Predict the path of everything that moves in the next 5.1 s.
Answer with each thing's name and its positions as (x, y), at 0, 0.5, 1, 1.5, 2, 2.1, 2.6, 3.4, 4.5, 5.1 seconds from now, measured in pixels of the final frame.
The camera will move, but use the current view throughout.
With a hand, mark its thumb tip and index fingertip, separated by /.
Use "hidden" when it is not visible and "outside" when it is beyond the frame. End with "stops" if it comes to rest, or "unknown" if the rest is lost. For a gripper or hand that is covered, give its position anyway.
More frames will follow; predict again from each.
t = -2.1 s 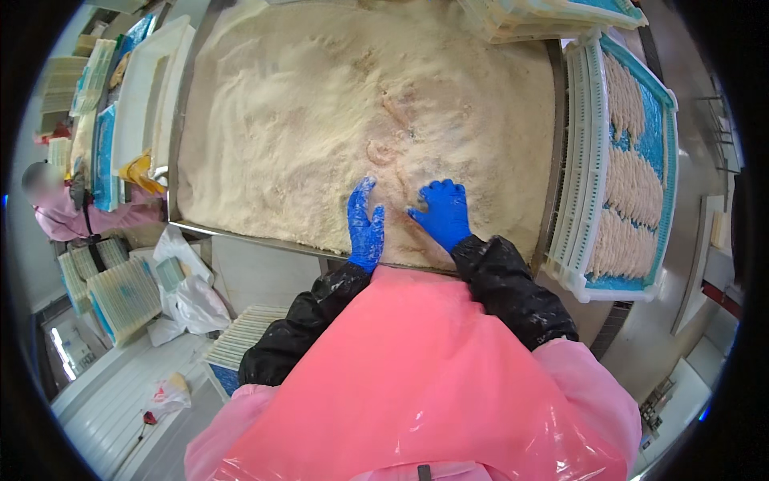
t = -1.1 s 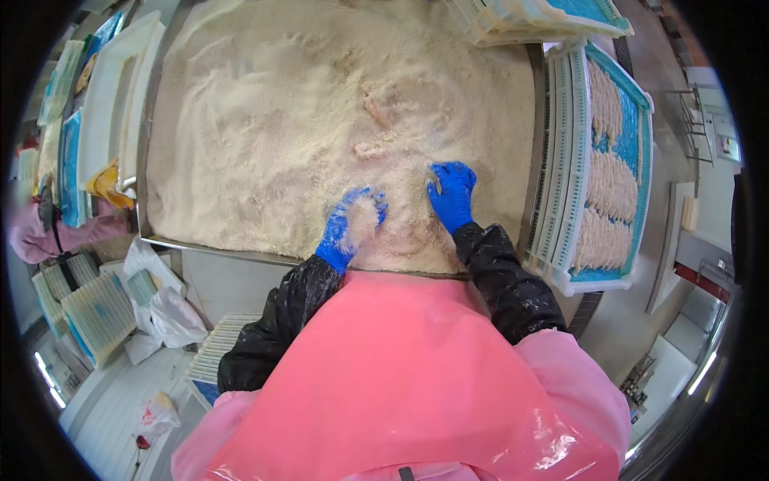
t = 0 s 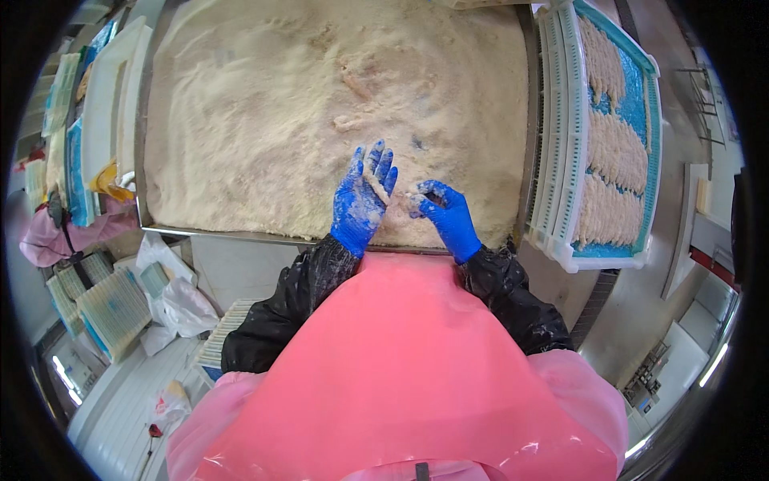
breaded chicken strip: (376, 186) (397, 190) (493, 189) (572, 192) (629, 196) (651, 187) (639, 177) hidden hidden hidden
breaded chicken strip: (352, 121) (352, 121) (352, 121) (352, 121) (352, 121) (352, 121) (352, 121) (352, 121) (358, 174) (370, 180)
left hand: (357, 164)/(368, 143) (390, 166)/(375, 133) (444, 152)/(447, 114) (527, 183)/(506, 131) (573, 190)/(562, 161) (591, 199)/(579, 159) (488, 176)/(467, 136) (333, 180)/(327, 162) (334, 136)/(377, 130) (339, 149)/(379, 142)
right hand: (416, 199)/(415, 190) (413, 197)/(415, 189) (477, 186)/(465, 135) (556, 176)/(537, 128) (643, 189)/(640, 161) (665, 186)/(658, 161) (657, 174)/(645, 158) (365, 143)/(373, 133) (386, 138)/(385, 114) (383, 163)/(390, 140)

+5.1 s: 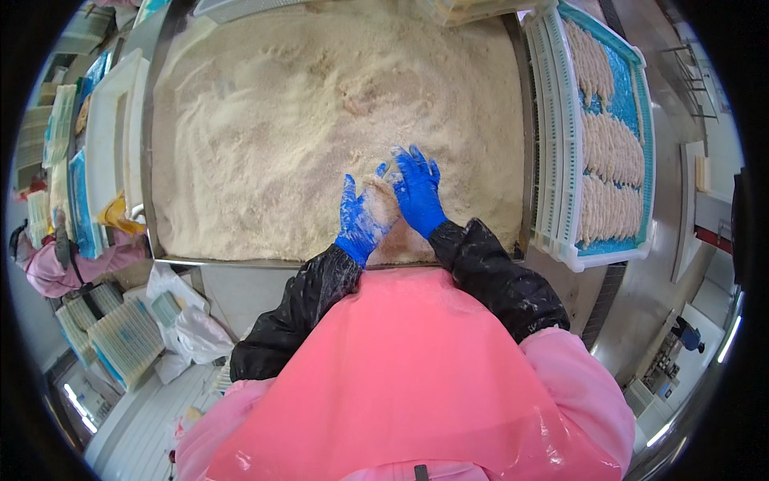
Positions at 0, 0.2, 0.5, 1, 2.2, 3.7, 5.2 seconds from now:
breaded chicken strip: (379, 202) (387, 205) (494, 195) (621, 65) hidden hidden hidden
breaded chicken strip: (354, 103) (354, 103) (354, 103) (354, 103) (354, 103) (354, 103) (333, 189)
left hand: (347, 174)/(384, 165) (365, 180)/(397, 183) (363, 173)/(393, 184) (353, 164)/(378, 175) (349, 194)/(352, 203) (343, 162)/(354, 148) (312, 172)/(333, 148)
right hand: (390, 185)/(394, 161) (395, 194)/(393, 181) (518, 192)/(496, 197) (625, 71)/(619, 69) (375, 103)/(366, 89) (378, 98)/(383, 98) (355, 194)/(352, 173)

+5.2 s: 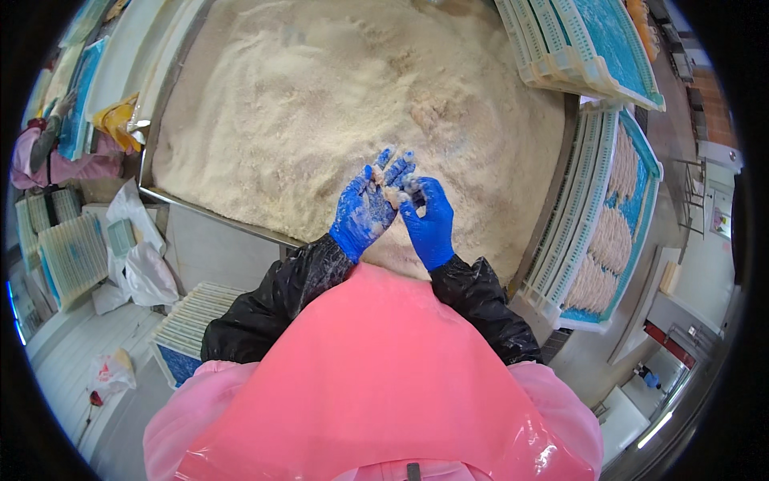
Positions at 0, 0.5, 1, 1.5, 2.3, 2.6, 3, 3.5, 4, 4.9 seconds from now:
breaded chicken strip: (389, 190) (388, 183) (353, 211) (352, 189) (336, 180) (337, 178) (336, 179) (345, 186) (385, 201) (584, 251)
left hand: (367, 163)/(393, 148) (376, 165)/(396, 149) (343, 160)/(370, 137) (340, 163)/(350, 163) (329, 160)/(342, 157) (328, 159)/(342, 156) (327, 161)/(342, 155) (334, 165)/(344, 148) (386, 178)/(383, 145) (541, 233)/(539, 202)
right hand: (401, 200)/(407, 181) (388, 196)/(395, 180) (356, 194)/(358, 151) (443, 112)/(442, 106) (408, 166)/(408, 154) (408, 142)/(405, 134) (436, 201)/(430, 183) (384, 204)/(389, 185) (414, 202)/(413, 184) (581, 262)/(583, 225)

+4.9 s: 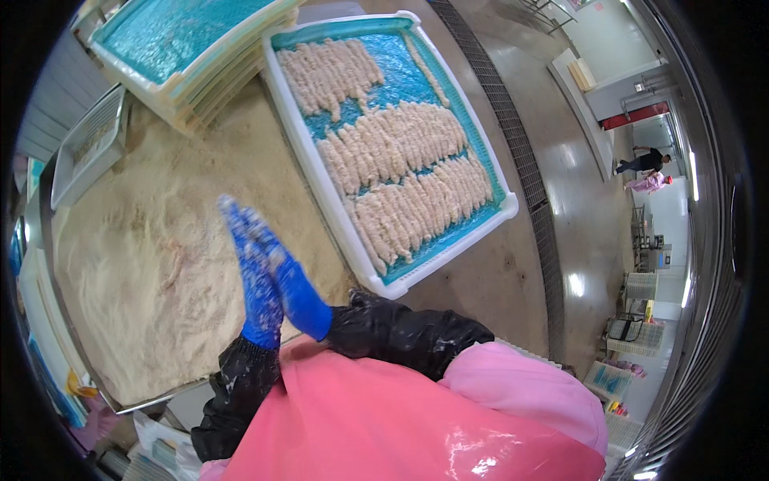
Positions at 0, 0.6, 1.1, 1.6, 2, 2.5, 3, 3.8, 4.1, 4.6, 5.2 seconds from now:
breaded chicken strip: (360, 194) (477, 122) hidden hidden hidden hidden hidden hidden hidden hidden hidden
breaded chicken strip: (175, 262) (175, 262) (175, 262) (188, 276) (200, 287) hidden hidden (401, 71) (378, 55) hidden hidden
right hand: (265, 257)/(251, 216) (492, 104)/(482, 94) (239, 201)/(220, 187) (183, 281)/(175, 270) (240, 312)/(221, 312) (198, 282)/(193, 259) (200, 313)/(192, 290) (399, 69)/(393, 69) (386, 58)/(391, 57) (390, 58)/(393, 57) (205, 268)/(194, 256)

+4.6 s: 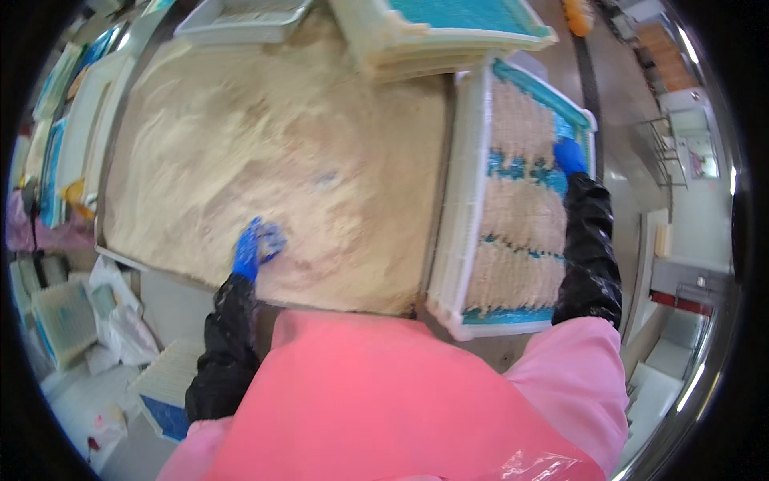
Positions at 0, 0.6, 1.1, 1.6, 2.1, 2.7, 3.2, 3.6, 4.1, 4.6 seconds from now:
breaded chicken strip: hidden hidden hidden (270, 214) (250, 215) (227, 216) (229, 234) (244, 234) (253, 235) (239, 233)
left hand: (253, 222)/(270, 230) (255, 240)/(265, 238) (256, 237)/(267, 236) (229, 225)/(221, 204) (276, 224)/(293, 216) (221, 212)/(229, 200) (213, 217)/(231, 204) (224, 216)/(238, 198) (241, 219)/(258, 198) (225, 219)/(244, 202)
right hand: (548, 137)/(550, 137) (288, 198)/(285, 180) (299, 166)/(307, 155) (297, 231)/(296, 215) (319, 190)/(318, 170) (291, 211)/(281, 202) (294, 228)/(283, 214) (249, 250)/(249, 238) (240, 236)/(249, 204) (232, 227)/(239, 199)

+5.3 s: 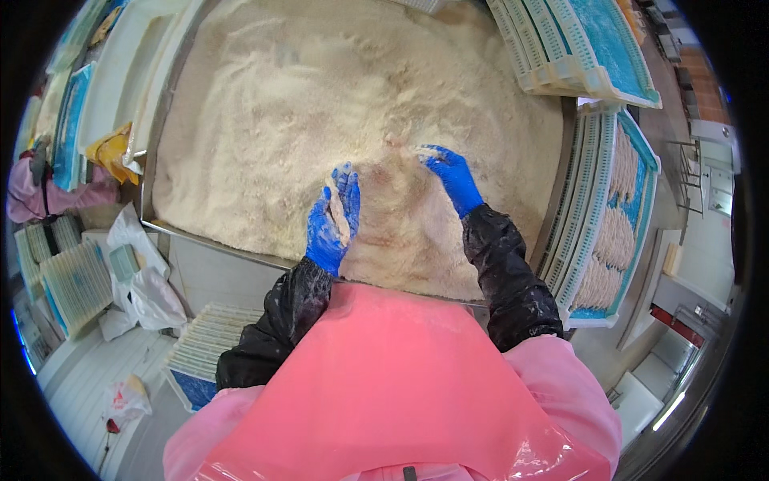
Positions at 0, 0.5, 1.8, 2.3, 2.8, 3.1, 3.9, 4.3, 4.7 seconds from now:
breaded chicken strip: (339, 212) (338, 209) (376, 219) (445, 221) (524, 242) (573, 213) (628, 175) stops
left hand: (325, 188)/(338, 169) (323, 182)/(336, 161) (360, 179)/(359, 152) (437, 199)/(436, 169) (533, 239)/(531, 198) (622, 247)/(630, 208) (506, 256)/(494, 223) (444, 266)/(447, 234) (412, 258)/(422, 229)
right hand: (425, 158)/(422, 148) (434, 148)/(427, 142) (386, 223)/(386, 211) (473, 224)/(462, 185) (550, 257)/(550, 212) (620, 263)/(618, 223) (646, 164)/(634, 149) (632, 194)/(634, 185) (624, 192)/(627, 188)

